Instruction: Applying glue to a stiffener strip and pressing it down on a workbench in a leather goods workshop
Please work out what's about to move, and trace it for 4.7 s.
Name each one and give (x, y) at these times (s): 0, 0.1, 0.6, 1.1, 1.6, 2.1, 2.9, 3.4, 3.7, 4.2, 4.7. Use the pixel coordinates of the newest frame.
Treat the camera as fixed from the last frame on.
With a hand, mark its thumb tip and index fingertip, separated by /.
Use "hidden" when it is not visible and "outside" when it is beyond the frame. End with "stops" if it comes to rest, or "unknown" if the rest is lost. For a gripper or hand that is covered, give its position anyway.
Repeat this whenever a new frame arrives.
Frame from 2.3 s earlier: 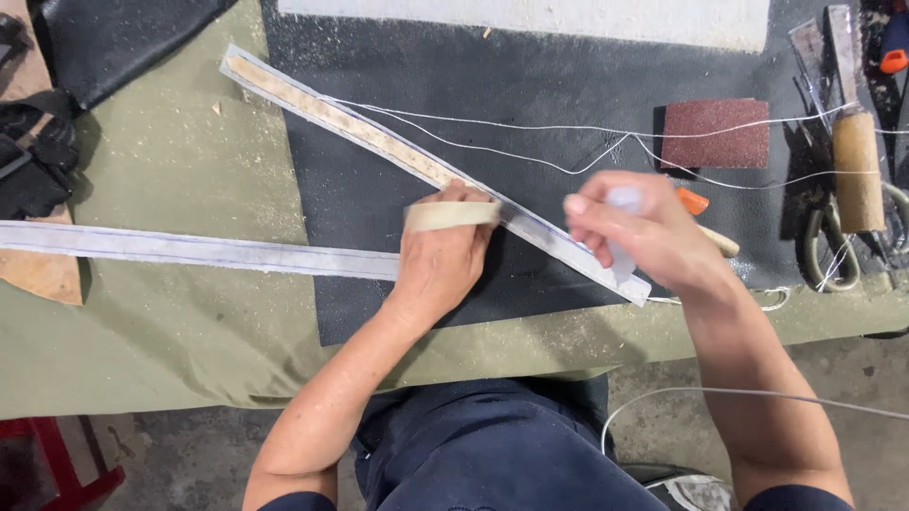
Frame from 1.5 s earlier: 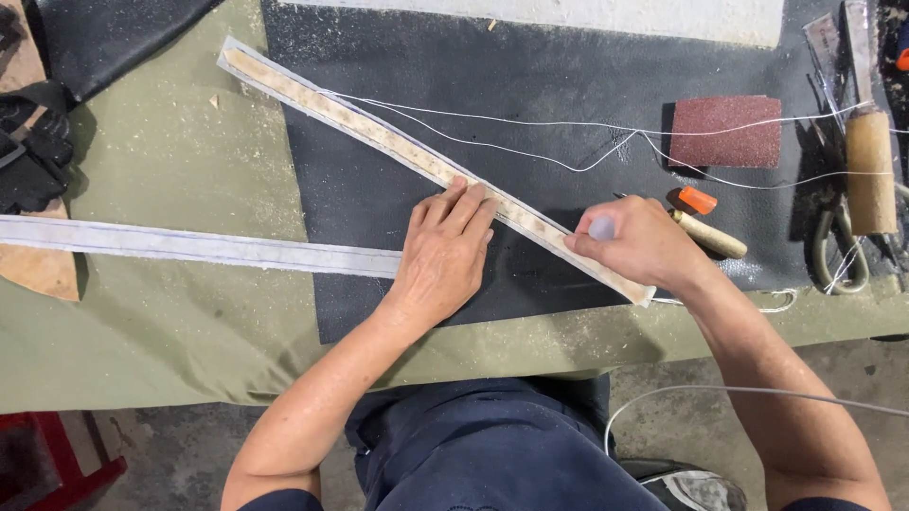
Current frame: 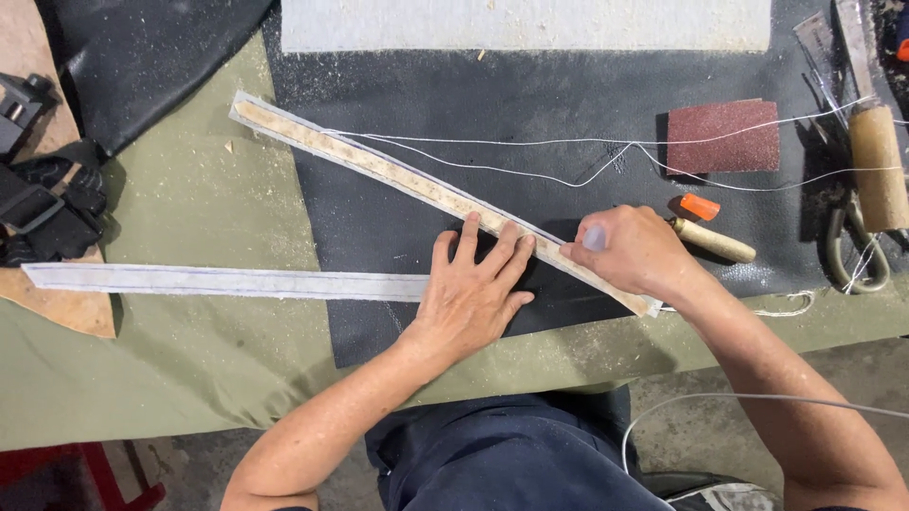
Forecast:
tan stiffener strip on white backing: (447, 199) (449, 199) (455, 204) (462, 206) (463, 206) (460, 205) (429, 199) (419, 195) stops
small translucent glue bottle: (595, 237) (593, 240) (587, 240) (607, 242) (634, 248) (632, 259) (603, 265) (619, 268) (625, 274) (628, 289) (641, 297)
left hand: (533, 296)/(531, 239) (539, 298)/(533, 242) (561, 308)/(545, 250) (570, 302)/(553, 256) (568, 270)/(553, 259) (548, 254)/(544, 264) (524, 250)/(511, 295) (523, 251)/(491, 291) stops
right hand: (570, 250)/(579, 255) (570, 250)/(579, 255) (571, 249)/(581, 253) (577, 263)/(588, 271) (588, 270)/(592, 261) (616, 223)/(599, 241) (576, 257)/(592, 254) (604, 287)/(607, 259) (606, 284)/(608, 271) (604, 289)/(601, 272) (614, 297)/(612, 280)

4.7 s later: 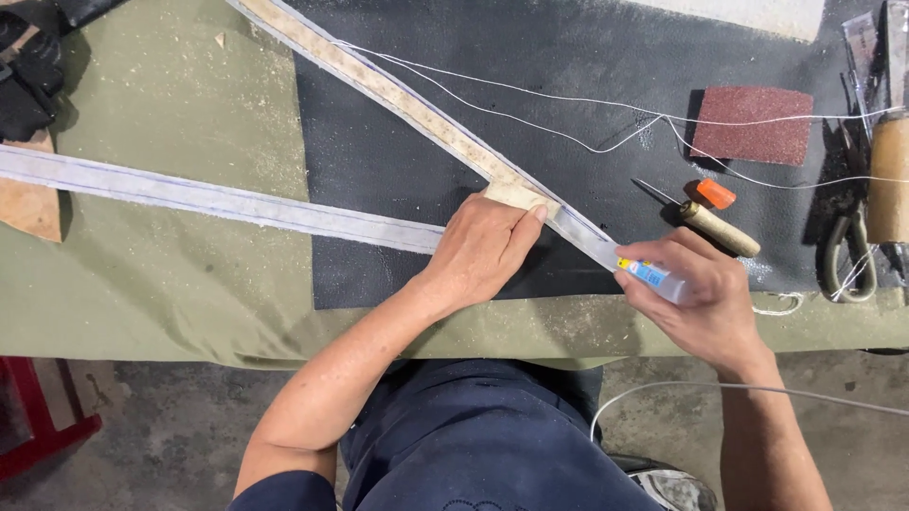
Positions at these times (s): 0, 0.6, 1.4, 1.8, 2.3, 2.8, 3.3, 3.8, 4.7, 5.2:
tan stiffener strip on white backing: (438, 125) (445, 129) (442, 127) (444, 125) (444, 128) (443, 129) (448, 129) (447, 129) (448, 132) (461, 134)
small translucent glue bottle: (646, 274) (635, 262) (660, 272) (659, 268) (661, 269) (662, 268) (668, 276) (681, 276) (681, 276) (760, 272)
left hand: (540, 209)/(498, 247) (542, 210)/(505, 249) (541, 215)/(553, 213) (552, 212)/(554, 214) (542, 217)/(553, 212) (541, 217)/(554, 211) (543, 218)/(556, 210) (542, 218)/(556, 212) (544, 220)/(556, 213) (565, 234)/(568, 218)
right hand: (617, 271)/(619, 253) (613, 267)/(610, 246) (633, 273)/(632, 255) (633, 262)/(623, 253) (628, 271)/(627, 252) (631, 276)/(631, 255) (636, 279)/(634, 262) (647, 275)/(647, 262) (650, 275)/(648, 264) (707, 271)/(714, 266)

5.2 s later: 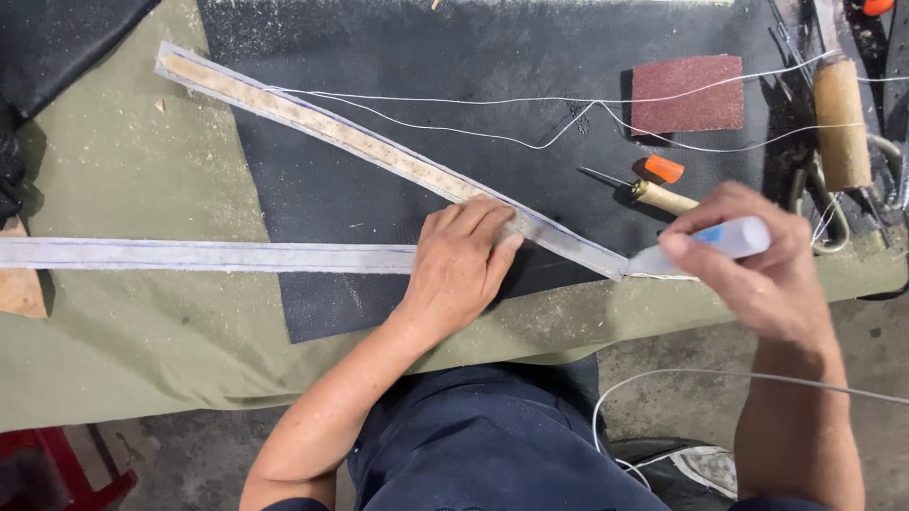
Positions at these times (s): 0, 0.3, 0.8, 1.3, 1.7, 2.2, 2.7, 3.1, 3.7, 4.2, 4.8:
tan stiffener strip on white backing: (395, 156) (400, 157) (394, 155) (389, 154) (405, 162) (424, 171) (374, 134) (350, 122) (345, 120) (332, 115) (317, 107)
small translucent glue bottle: (707, 243) (671, 221) (619, 240) (610, 234) (612, 229) (617, 229) (606, 226) (572, 218) (568, 213) (571, 215) (634, 205)
left hand: (513, 235)/(516, 219) (526, 250)/(533, 220) (528, 258)/(536, 227) (540, 279)/(546, 238) (525, 259)/(529, 225) (203, 69)/(137, 23) (132, 16)/outside (427, 198)/(438, 170) (498, 237)/(493, 198) (521, 243)/(505, 213) (508, 220)/(503, 207)
right hand: (657, 249)/(664, 243) (627, 235)/(625, 227) (594, 254)/(602, 256) (592, 251)/(595, 250) (587, 252)/(605, 255) (587, 248)/(600, 247) (572, 238)/(586, 244) (545, 235)/(555, 234) (539, 233)/(547, 239) (531, 237)/(527, 236) (593, 184)/(576, 187)

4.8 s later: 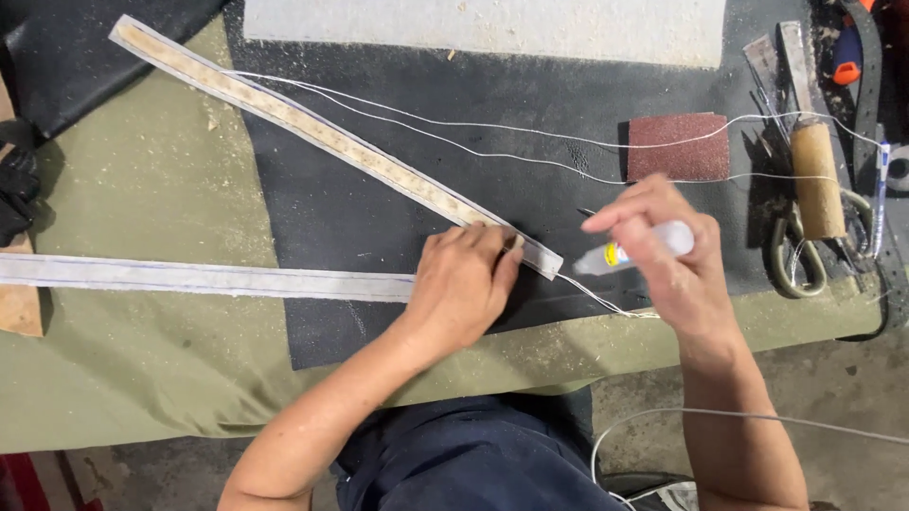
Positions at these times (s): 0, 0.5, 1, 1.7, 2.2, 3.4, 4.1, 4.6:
tan stiffener strip on white backing: (341, 143) (344, 145) (342, 148) (346, 154) stops
small translucent glue bottle: (639, 248) (564, 254) (565, 259) (579, 267) (591, 276) (571, 268) (588, 274) (578, 258)
left hand: (517, 256)/(511, 243) (502, 247)/(510, 240) (494, 240)/(508, 241) (492, 240)/(505, 241) stops
right hand: (602, 228)/(584, 229) (539, 243)/(544, 240) (546, 232)/(552, 248) (562, 240)/(566, 255) (574, 246)/(579, 266) (558, 241)/(567, 259) (571, 240)/(577, 263) (567, 232)/(570, 251)

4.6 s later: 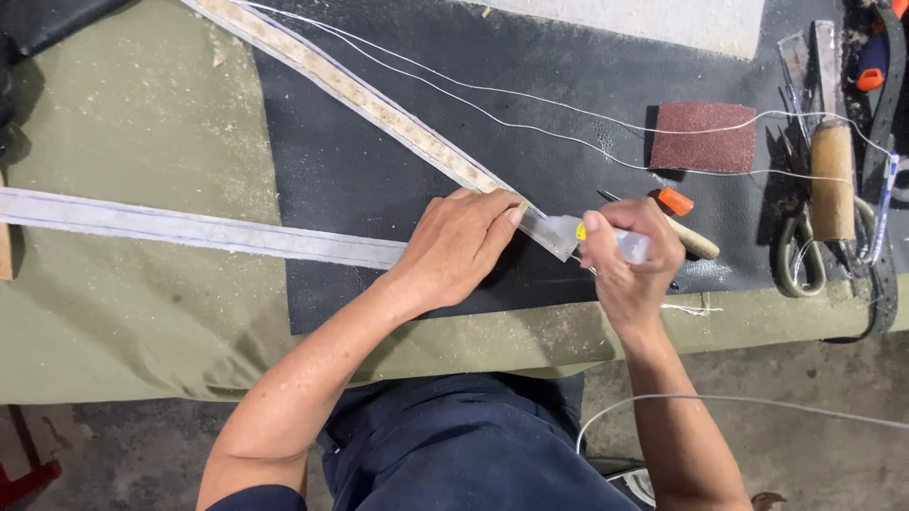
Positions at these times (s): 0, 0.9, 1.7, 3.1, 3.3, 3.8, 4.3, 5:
tan stiffener strip on white backing: (375, 108) (352, 88) (366, 96) (355, 93) (362, 97) (364, 99) (371, 107) (373, 108)
small translucent glue bottle: (599, 237) (653, 255) outside (582, 230) (593, 232) (704, 201) (699, 204) (600, 266)
orange glue cap: (675, 202) (675, 202) (675, 202) (675, 202) (675, 202) (670, 198) (671, 198) (551, 259)
left hand: (514, 211)/(526, 213) (529, 232)/(530, 216) (543, 254)/(545, 223) (533, 272)/(539, 234) (539, 272)/(542, 233) (558, 284)/(558, 240) (549, 267)/(542, 222) (565, 288)/(553, 243)
right hand: (591, 209)/(592, 229) (697, 247)/(675, 240) outside (559, 235)/(572, 230) (576, 234)/(588, 224) (673, 198)/(693, 196) (674, 211)/(690, 205) (549, 276)/(555, 246)

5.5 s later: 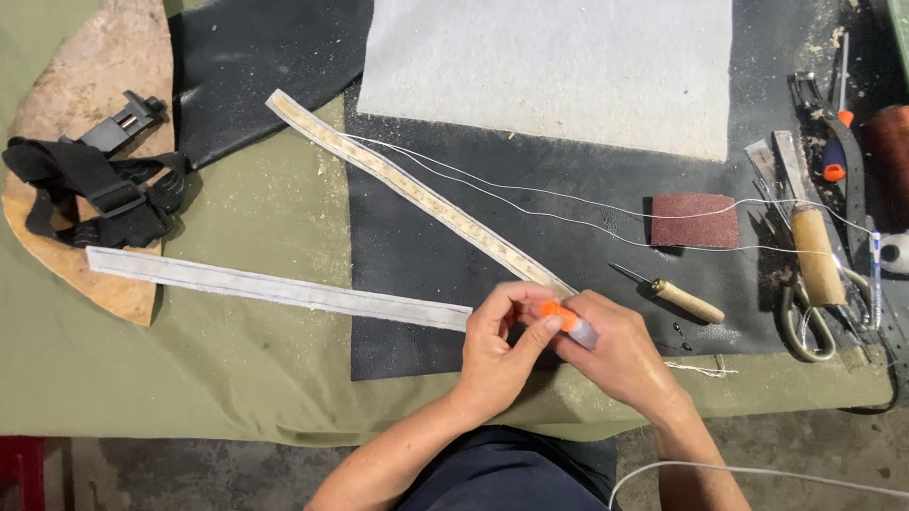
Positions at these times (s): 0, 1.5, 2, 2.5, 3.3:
small translucent glue bottle: (579, 331) (627, 365) (869, 231) (816, 197) (816, 197)
orange glue cap: (558, 315) hidden (877, 189) (806, 163) (806, 163)
left hand: (564, 314)/(553, 291) (631, 356)/(654, 361) outside unknown
right hand: (550, 340)/(556, 320) (586, 387)/(605, 375) (857, 199)/(862, 196) (828, 173)/(854, 157) (483, 373)/(472, 260)

